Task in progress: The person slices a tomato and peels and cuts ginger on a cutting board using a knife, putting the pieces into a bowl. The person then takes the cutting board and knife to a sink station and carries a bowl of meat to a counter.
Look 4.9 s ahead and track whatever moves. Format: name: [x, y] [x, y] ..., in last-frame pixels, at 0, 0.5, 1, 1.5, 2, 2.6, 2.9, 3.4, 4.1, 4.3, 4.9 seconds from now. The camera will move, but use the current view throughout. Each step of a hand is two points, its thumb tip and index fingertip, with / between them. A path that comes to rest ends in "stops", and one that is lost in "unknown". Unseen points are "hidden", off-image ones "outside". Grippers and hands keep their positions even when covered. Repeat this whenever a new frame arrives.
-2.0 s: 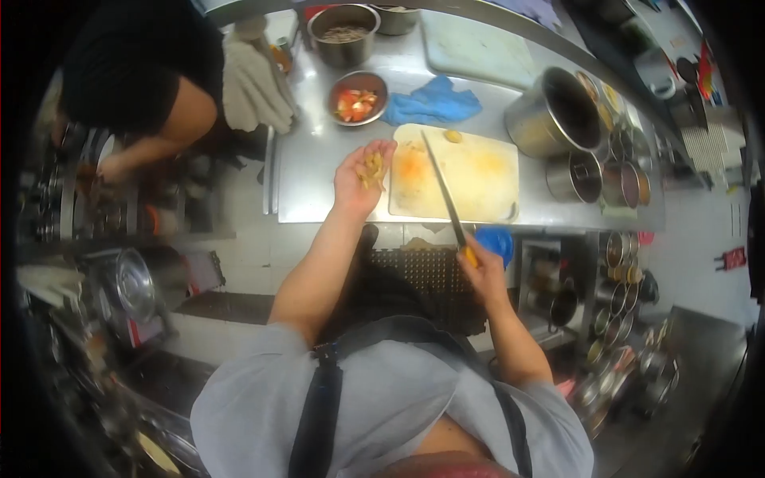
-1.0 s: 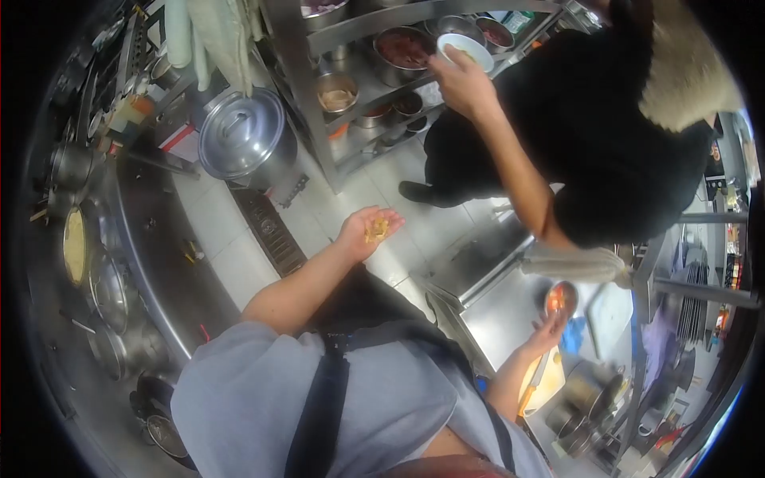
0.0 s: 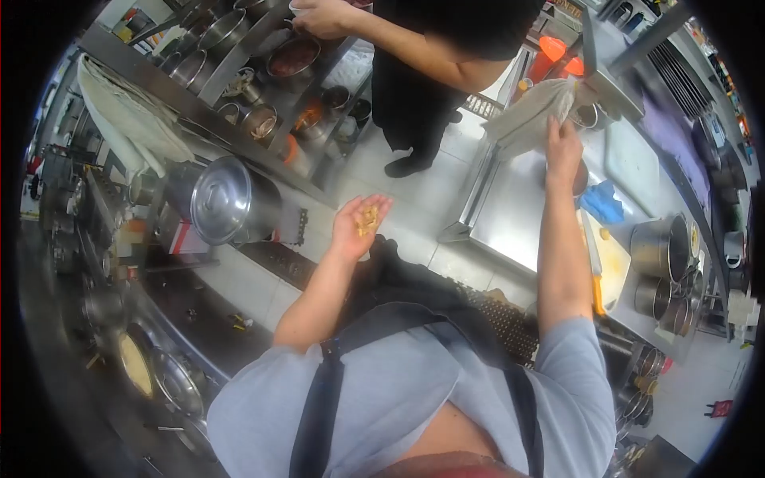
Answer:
orange-handled knife: [594, 265] [594, 265] [594, 265] [594, 265] [594, 265] [594, 265] [594, 265] [594, 265] [594, 265] [593, 268] [580, 275]
handful of ginger peels: [368, 219] [344, 220] [370, 179] [399, 76] [411, 33] hidden hidden hidden hidden hidden hidden
left hand: [359, 198]/[375, 198] [331, 200]/[350, 196] [361, 162]/[378, 161] [399, 66]/[408, 69] [408, 24]/[415, 27] [425, 46]/[426, 43] [403, 166]/[397, 167] [513, 242]/[511, 247] [614, 242]/[616, 240] [605, 236]/[605, 233] [596, 231]/[598, 219]
right hand: [550, 119]/[555, 127] [548, 122]/[551, 120] [548, 128]/[551, 134] [541, 125]/[541, 130] [556, 131]/[558, 150] [547, 150]/[548, 153] [542, 157]/[544, 159] [511, 336]/[506, 339] [602, 320]/[608, 318] [609, 300]/[616, 292] [587, 313]/[597, 301]

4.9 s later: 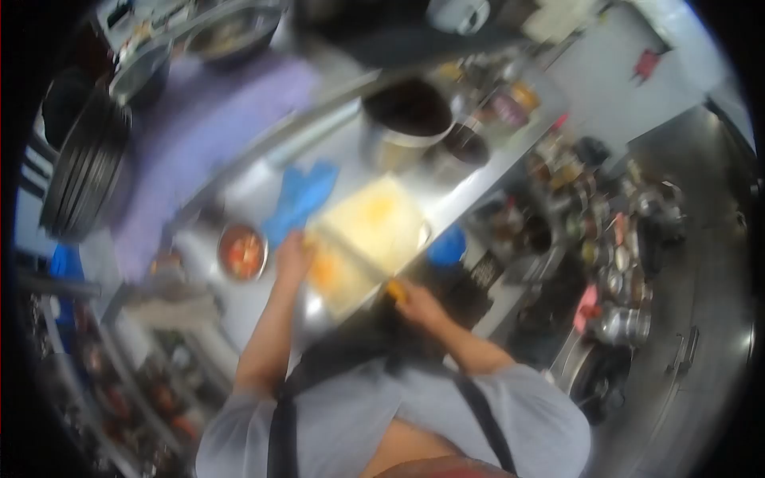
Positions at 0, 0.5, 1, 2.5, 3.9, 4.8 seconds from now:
orange-handled knife: [366, 265] [381, 263] [383, 274] [375, 248] [368, 239] [366, 238]
piece of peeled ginger: [310, 240] [348, 246] [361, 252] [372, 245] stops
left hand: [313, 245]/[303, 233] [343, 250]/[345, 238] [361, 254]/[360, 242] [367, 251]/[366, 245] stops
right hand: [397, 302]/[395, 277] [391, 291]/[393, 292] [404, 298]/[403, 296] [389, 267]/[390, 267] [380, 259]/[382, 259] [381, 257]/[381, 255]

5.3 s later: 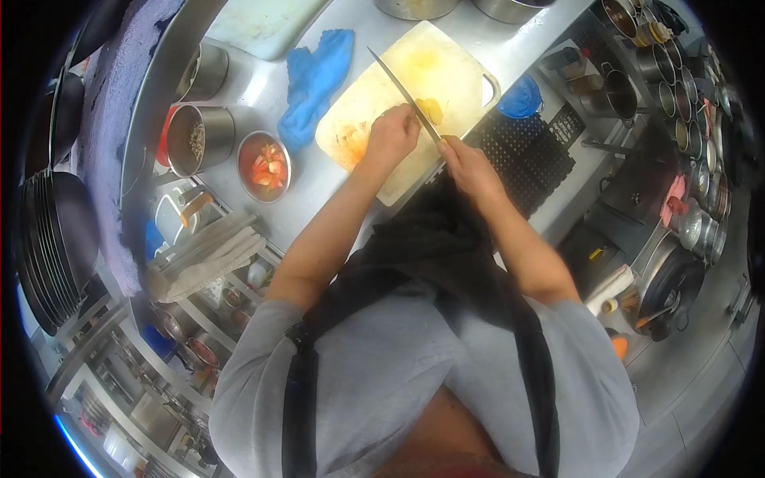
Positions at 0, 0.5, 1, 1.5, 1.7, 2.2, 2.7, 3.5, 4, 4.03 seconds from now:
orange-handled knife: [421, 116] [412, 107] [427, 108] [448, 117] [479, 153] [441, 161] [373, 161] [412, 81] stops
piece of peeled ginger: [426, 112] [425, 113] [420, 114] [418, 113] [425, 110] [405, 110] [262, 157] [271, 165] stops
left hand: [414, 119]/[410, 117] [412, 120]/[410, 118] [407, 113]/[407, 109] [407, 111]/[411, 105] [414, 120]/[399, 100] [414, 119]/[396, 97] [259, 164]/[243, 155] [323, 183]/[318, 166] [396, 186]/[396, 181] [394, 188]/[394, 184]
right hand: [443, 146]/[443, 146] [428, 131]/[430, 132] [435, 136]/[439, 133] [451, 156]/[453, 150] [483, 190]/[485, 185] [459, 201]/[461, 193] [406, 194]/[406, 175] [449, 162]/[454, 171] [405, 194]/[411, 192] [401, 197]/[407, 194]

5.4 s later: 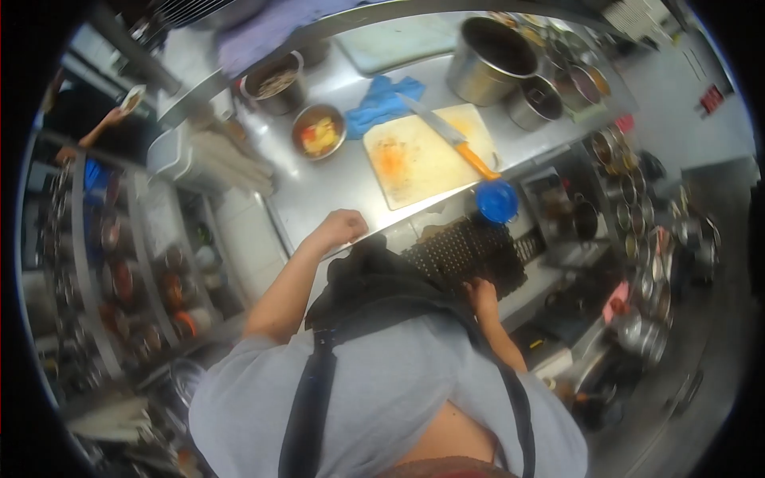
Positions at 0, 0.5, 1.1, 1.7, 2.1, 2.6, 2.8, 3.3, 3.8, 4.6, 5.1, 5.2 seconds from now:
orange-handled knife: [452, 136] [452, 136] [452, 136] [452, 135] [465, 173] [282, 245] [217, 234] [197, 222] [213, 154] [213, 90] [208, 68] [207, 64]
stained white cutting board: [430, 155] [430, 155] [430, 155] [430, 155] [433, 174] [237, 282] [192, 294] [167, 235] [164, 178] [154, 114] [147, 111] [149, 109]
left hand: [363, 229]/[362, 231] [295, 367]/[293, 369] [165, 218]/[147, 205] [388, 189]/[385, 187] [408, 211]/[408, 199] [207, 346]/[206, 330] [176, 353]/[173, 338] [152, 276]/[153, 266] [148, 190]/[151, 186] [138, 117]/[141, 116] [136, 108]/[139, 111] [140, 105]/[142, 108]
right hand: [464, 283]/[470, 283] [449, 309]/[456, 306] [419, 267]/[426, 263] [479, 165]/[478, 144] [492, 217]/[488, 189] [309, 283]/[293, 260] [227, 283]/[213, 256] [199, 243]/[200, 229] [207, 166]/[212, 157] [200, 98]/[203, 96] [232, 71]/[237, 70] [215, 55]/[219, 53]

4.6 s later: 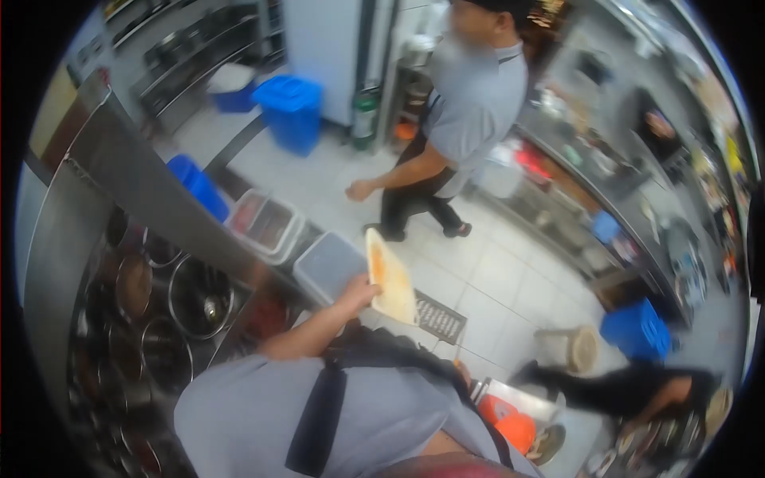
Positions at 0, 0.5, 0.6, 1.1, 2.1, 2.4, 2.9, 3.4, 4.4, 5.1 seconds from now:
orange-handled knife: [457, 357] [475, 280] [478, 267] [486, 213] [335, 93] [283, 74] [253, 67] [242, 60] [211, 42] [189, 31]
stained white cutting board: [391, 278] [386, 237] [389, 229] [380, 187] [253, 104] [235, 126] [196, 120] [173, 87] [159, 88] [163, 88]
left hand: [380, 291]/[383, 284] [386, 239]/[383, 236] [390, 231]/[387, 229] [376, 184]/[373, 184] [251, 93]/[248, 97] [235, 113]/[231, 118] [193, 105]/[190, 110] [170, 75]/[167, 79] [149, 84]/[150, 87] [161, 48]/[161, 49]
right hand: [445, 372]/[447, 369] [480, 320]/[483, 322] [494, 291]/[497, 292] [491, 227]/[493, 225] [348, 94]/[346, 93] [298, 73]/[292, 73] [257, 67]/[255, 65] [243, 59]/[244, 58] [209, 44]/[212, 42] [187, 30]/[189, 31]

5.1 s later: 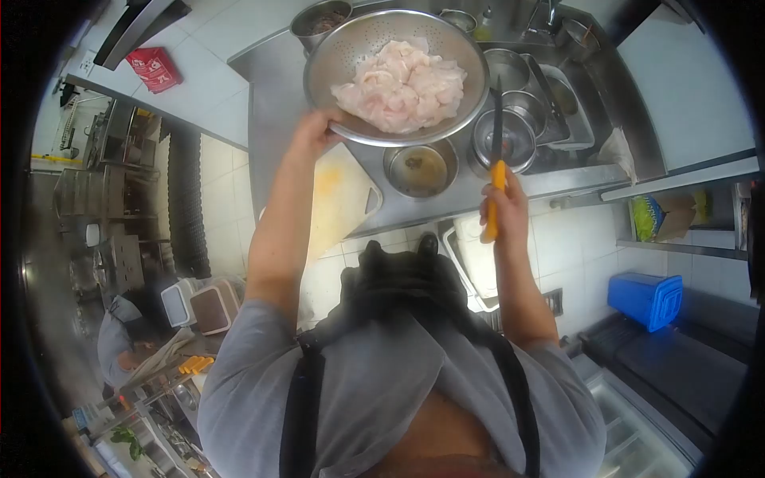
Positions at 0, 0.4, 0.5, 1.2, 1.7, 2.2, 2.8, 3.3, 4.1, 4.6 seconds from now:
orange-handled knife: [497, 155] [460, 132] [448, 129] [416, 117] [417, 114] [451, 134] [571, 202] [575, 213] [442, 158] [334, 201]
steel colander of raw meat: [397, 79] [378, 87] [368, 90] [271, 142] [283, 118] [273, 108] stops
empty steel pot: hidden hidden hidden [358, 88] [358, 88] [359, 88] [489, 60] [451, 52] [354, 123] [354, 123]
left hand: [339, 112]/[343, 111] [314, 125]/[308, 117] [302, 133]/[297, 120] [233, 188]/[232, 179] [233, 155]/[234, 151] [355, 120]/[349, 111] [472, 37]/[474, 35] [424, 36]/[427, 39] [266, 171]/[269, 169] [257, 153]/[260, 150]
right hand: [489, 189]/[497, 164] [456, 157]/[453, 149] [448, 152]/[446, 141] [421, 137]/[421, 127] [417, 144]/[421, 126] [449, 167]/[455, 150] [555, 232]/[568, 214] [559, 243]/[571, 229] [448, 204]/[449, 171] [358, 222]/[347, 206]

